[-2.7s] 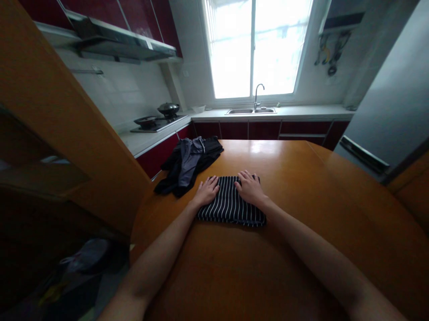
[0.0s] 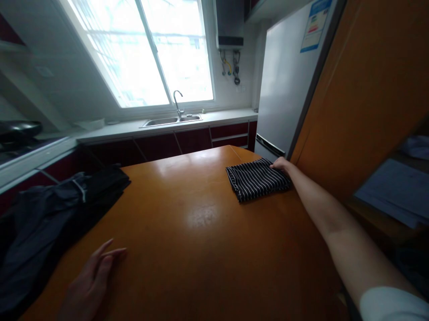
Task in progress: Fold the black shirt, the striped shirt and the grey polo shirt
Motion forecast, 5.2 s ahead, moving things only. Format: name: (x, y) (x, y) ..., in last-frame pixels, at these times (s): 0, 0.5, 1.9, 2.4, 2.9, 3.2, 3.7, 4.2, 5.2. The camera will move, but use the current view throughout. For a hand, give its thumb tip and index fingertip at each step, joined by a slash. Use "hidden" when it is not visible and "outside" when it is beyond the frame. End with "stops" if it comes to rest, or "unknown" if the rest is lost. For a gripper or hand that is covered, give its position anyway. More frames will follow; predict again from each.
left hand: (112, 257)/(119, 238) (113, 254)/(122, 248) (118, 254)/(126, 248) (120, 254)/(127, 244) (130, 260)/(137, 243) (134, 268)/(145, 254) (138, 272)/(148, 261) (139, 272)/(149, 262) (30, 290)/(38, 272)
right hand: (266, 164)/(271, 164) (234, 173)/(240, 168) unknown

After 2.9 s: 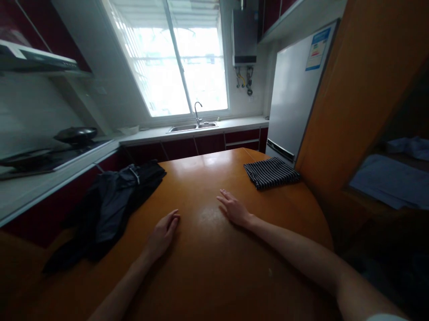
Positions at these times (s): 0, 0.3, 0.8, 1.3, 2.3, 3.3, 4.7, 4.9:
grey polo shirt: (115, 198) (115, 198) (115, 198) (115, 198) (115, 199) (117, 199) (146, 225) (148, 221)
left hand: (176, 218)/(177, 212) (180, 223)/(184, 218) (181, 227)/(186, 223) (182, 227)/(186, 223) (118, 229)/(121, 220) (122, 230)/(130, 219) (216, 258)/(223, 249) (197, 230)/(202, 226)
right hand: (221, 206)/(216, 198) (224, 206)/(220, 201) (232, 209)/(223, 202) (233, 209)/(224, 203) (228, 207)/(224, 206) stops

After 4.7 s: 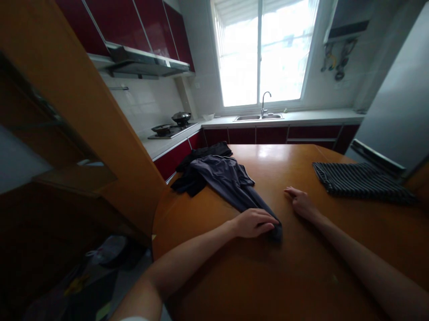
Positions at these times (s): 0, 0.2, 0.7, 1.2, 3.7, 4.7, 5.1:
grey polo shirt: (227, 180) (226, 179) (226, 178) (232, 181) (269, 155) (269, 174) (266, 177)
left hand: (274, 228)/(280, 225) (259, 200)/(263, 199) (247, 191)/(245, 187) (260, 202)/(261, 197) (247, 118)/(249, 116) (242, 199)/(245, 197) (226, 177)/(223, 171)
right hand: (289, 196)/(282, 192) (288, 195)/(282, 192) (286, 194)/(282, 192) (287, 194)/(281, 190) (288, 103)/(286, 104) (300, 211)/(290, 208) (301, 195)/(293, 190)

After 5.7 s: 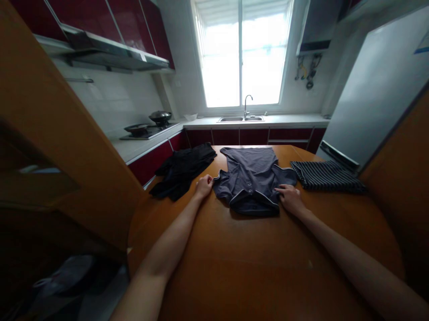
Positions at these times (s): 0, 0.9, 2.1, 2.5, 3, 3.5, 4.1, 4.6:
grey polo shirt: (251, 177) (241, 176) (252, 216) (252, 214) (251, 212) (255, 214) (260, 221) (260, 224)
left hand: (213, 181)/(212, 181) (228, 209)/(232, 192) (241, 288)/(252, 267) (228, 219)/(231, 209) (229, 223)/(230, 212) (230, 297)/(235, 278) (221, 303)/(229, 285) (210, 303)/(211, 310)
right hand: (280, 193)/(274, 190) (287, 197)/(278, 192) (326, 233)/(324, 234) (317, 209)/(319, 209) (339, 221)/(345, 227) (337, 272)/(330, 264) (338, 308)/(323, 285) (311, 314)/(306, 320)

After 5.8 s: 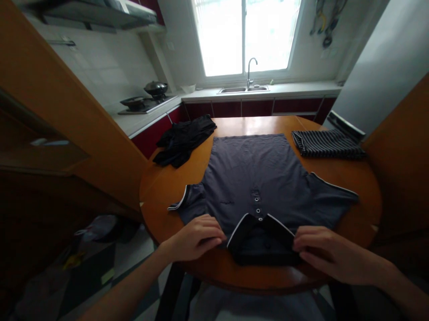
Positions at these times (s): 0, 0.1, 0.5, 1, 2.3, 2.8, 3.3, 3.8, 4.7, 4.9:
grey polo shirt: (255, 187) (254, 185) (254, 185) (253, 185) (254, 184) (253, 189) (250, 188) (249, 182) (247, 172) (247, 172)
left hand: (221, 238)/(226, 240) (219, 217)/(226, 218) (226, 216)/(228, 196) (188, 201)/(183, 200) (218, 240)/(221, 245) (211, 160)/(211, 159) (214, 143)/(213, 141) (215, 136)/(215, 135) (227, 136)/(225, 132) (241, 139)/(241, 133)
right hand: (300, 246)/(295, 252) (296, 221)/(288, 224) (278, 217)/(268, 198) (326, 185)/(327, 178) (306, 238)/(308, 244) (289, 158)/(287, 159) (280, 138)/(278, 138) (280, 133)/(281, 132) (267, 134)/(272, 130) (257, 136)/(258, 130)

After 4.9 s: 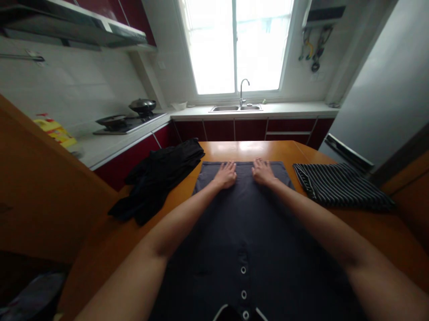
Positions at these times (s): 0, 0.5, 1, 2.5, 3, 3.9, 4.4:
left hand: (235, 173)/(236, 165) (223, 168)/(220, 161) (211, 186)/(206, 177) (217, 215)/(213, 200) (246, 257)/(249, 231) (220, 280)/(228, 251) (194, 300)/(205, 269)
right hand: (254, 170)/(255, 161) (268, 166)/(273, 159) (268, 182)/(272, 174) (276, 204)/(282, 192) (249, 242)/(248, 219) (264, 282)/(255, 249) (306, 282)/(300, 250)

